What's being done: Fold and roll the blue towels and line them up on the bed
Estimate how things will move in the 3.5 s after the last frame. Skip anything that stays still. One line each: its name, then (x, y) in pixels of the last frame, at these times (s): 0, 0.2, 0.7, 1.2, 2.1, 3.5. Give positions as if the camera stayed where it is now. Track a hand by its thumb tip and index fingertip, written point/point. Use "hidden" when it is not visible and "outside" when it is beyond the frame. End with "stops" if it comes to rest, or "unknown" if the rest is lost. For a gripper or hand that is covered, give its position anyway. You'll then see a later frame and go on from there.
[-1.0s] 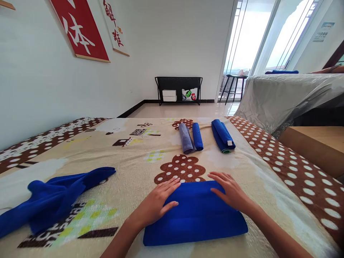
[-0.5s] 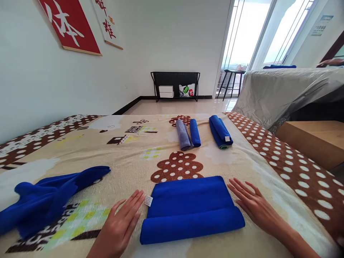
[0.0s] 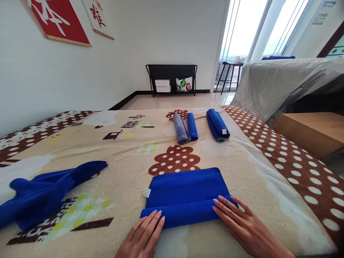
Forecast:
blue towel: (188, 199) (188, 199) (187, 187) (187, 184) (186, 182) (185, 193)
left hand: (151, 238)/(165, 222) (149, 232)/(160, 216) (156, 196)/(163, 194) (163, 193)/(161, 179) (162, 200)/(171, 185) (183, 206)/(190, 185)
right hand: (229, 222)/(215, 210) (233, 221)/(218, 211) (222, 185)/(215, 178) (214, 189)/(214, 174) (220, 190)/(209, 180) (197, 201)/(190, 183)

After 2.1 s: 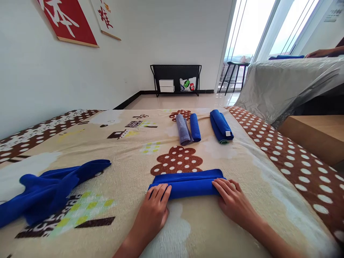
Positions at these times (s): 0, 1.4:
blue towel: (188, 184) (187, 195)
left hand: (164, 201)/(173, 186) (185, 208)/(192, 187)
right hand: (223, 193)/(211, 183) (199, 204)/(192, 185)

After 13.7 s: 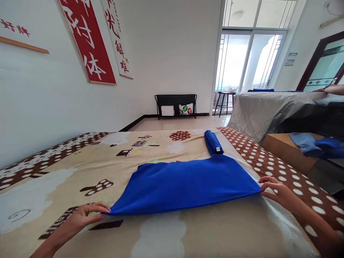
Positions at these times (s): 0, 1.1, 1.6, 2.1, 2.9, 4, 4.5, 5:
blue towel: (185, 185) (188, 205) (191, 205) (189, 206) (190, 200) (191, 202) (190, 198) (190, 194)

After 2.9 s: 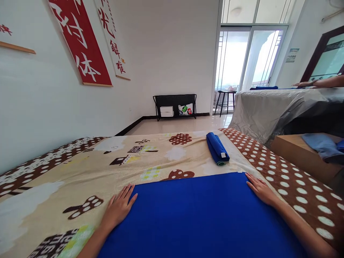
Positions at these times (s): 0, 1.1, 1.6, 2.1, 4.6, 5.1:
blue towel: (193, 217) (194, 220) (194, 217) (194, 214) (197, 223) (196, 218)
left hand: (133, 197)/(133, 185) (145, 202)/(145, 188) unknown
right hand: (251, 183)/(246, 174) (238, 188)/(237, 178) unknown

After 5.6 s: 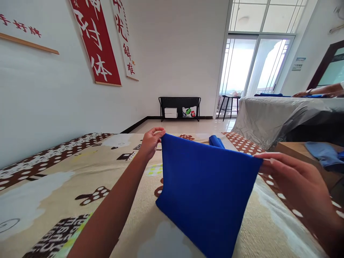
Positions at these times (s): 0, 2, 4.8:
blue towel: (204, 193) (186, 168) (192, 212)
left hand: (167, 130)/(165, 131) (155, 131)/(149, 132) (165, 243)/(154, 251)

